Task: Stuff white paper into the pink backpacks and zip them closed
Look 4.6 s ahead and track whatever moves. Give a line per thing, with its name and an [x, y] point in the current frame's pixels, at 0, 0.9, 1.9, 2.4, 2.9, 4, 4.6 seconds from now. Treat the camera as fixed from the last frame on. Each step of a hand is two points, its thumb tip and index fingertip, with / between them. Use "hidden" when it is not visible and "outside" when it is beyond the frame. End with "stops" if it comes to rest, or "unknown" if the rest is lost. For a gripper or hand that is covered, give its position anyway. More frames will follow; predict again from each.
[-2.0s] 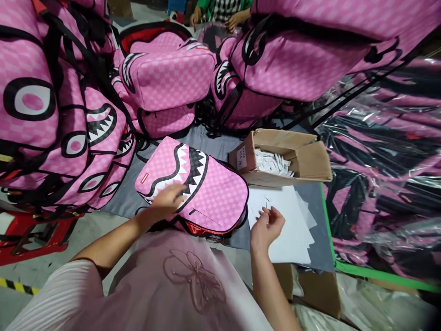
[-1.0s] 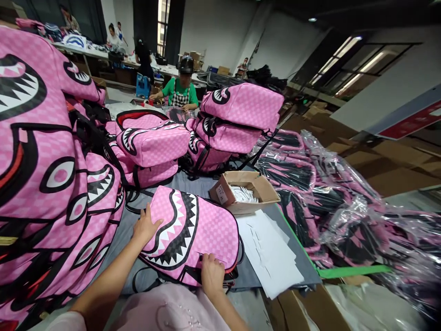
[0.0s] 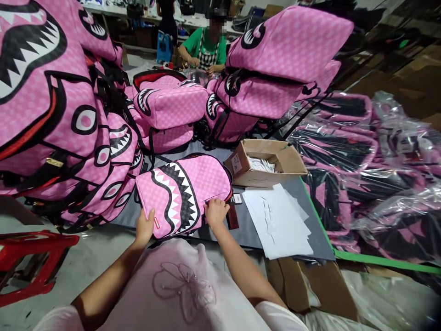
pink shark-mouth backpack: [183, 193] [186, 196] [189, 200] [190, 192] [174, 188] [185, 171] [180, 161]
left hand: [152, 210]/[150, 211] [155, 211]/[152, 211] [156, 212]/[155, 211] [153, 183]/[154, 181] [184, 193]/[188, 177] [181, 130]/[166, 142] unknown
right hand: [207, 206]/[211, 204] [227, 197]/[226, 198] [229, 214]/[223, 216] [232, 206]/[233, 210] [233, 154]/[242, 166] unknown

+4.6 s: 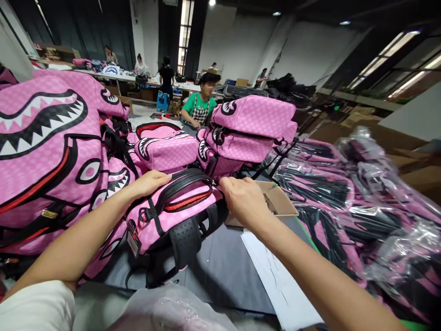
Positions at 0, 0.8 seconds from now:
pink shark-mouth backpack: [176, 211] [183, 239]
right hand: [227, 192]/[224, 198] [200, 241]/[199, 251]

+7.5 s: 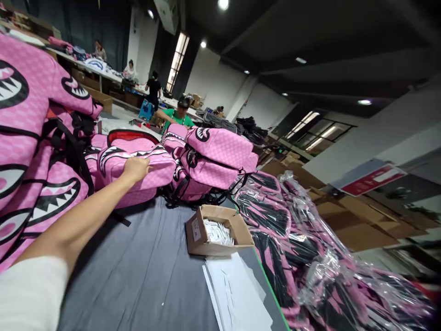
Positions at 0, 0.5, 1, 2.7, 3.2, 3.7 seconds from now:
pink shark-mouth backpack: [135, 163] [99, 239] [111, 266] [145, 256] [148, 253] [150, 251]
left hand: [153, 162]/[144, 164] [39, 292]/[75, 281] [73, 281]/[80, 253] [173, 271]/[167, 256] unknown
right hand: [221, 283]/[223, 270] [180, 226]/[168, 229] unknown

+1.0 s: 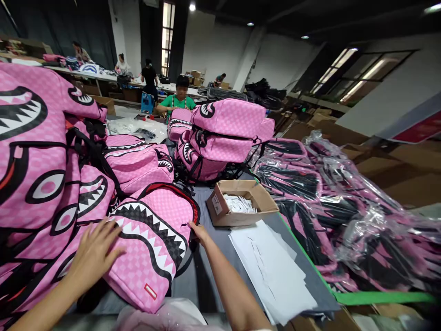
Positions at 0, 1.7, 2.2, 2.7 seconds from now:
pink shark-mouth backpack: [148, 241] [174, 229] [176, 227] [178, 225]
left hand: [123, 253]/[122, 234] [201, 239]/[193, 229] unknown

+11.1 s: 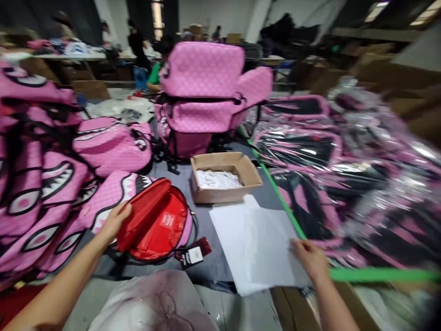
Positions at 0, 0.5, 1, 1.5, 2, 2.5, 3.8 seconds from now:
pink shark-mouth backpack: [138, 214] [108, 215] [91, 213] [98, 206] [109, 204] [107, 204] [127, 211]
thin white paper sheet: [274, 246] [215, 225] [167, 224] [171, 219] [179, 219] [171, 218] [161, 218]
left hand: [133, 205]/[133, 205] [98, 202]/[111, 202] [84, 200]/[100, 200] [87, 198]/[102, 198] [91, 196]/[105, 197] [93, 194]/[102, 198] [149, 210]/[150, 212]
right hand: [293, 238]/[292, 245] [200, 222]/[200, 224] [144, 218]/[147, 220] [152, 220]/[159, 207] [155, 226]/[160, 210] [150, 222]/[153, 208] [170, 221]/[173, 223]

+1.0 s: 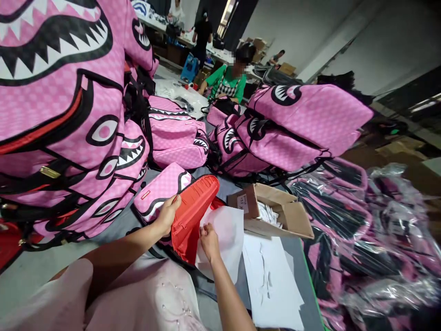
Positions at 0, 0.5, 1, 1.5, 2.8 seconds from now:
pink shark-mouth backpack: [179, 210] [182, 203] [189, 204] [190, 204] [178, 207]
thin white paper sheet: [222, 239] [215, 231] [219, 232] [212, 228] [211, 229]
left hand: [180, 195]/[183, 197] [178, 192]/[179, 194] [179, 190]/[179, 192] [181, 190]/[181, 194] [202, 217]/[199, 217]
right hand: [198, 223]/[194, 224] [194, 224]/[201, 213] [193, 230]/[198, 215] [190, 225]/[193, 211] [222, 236]/[220, 238]

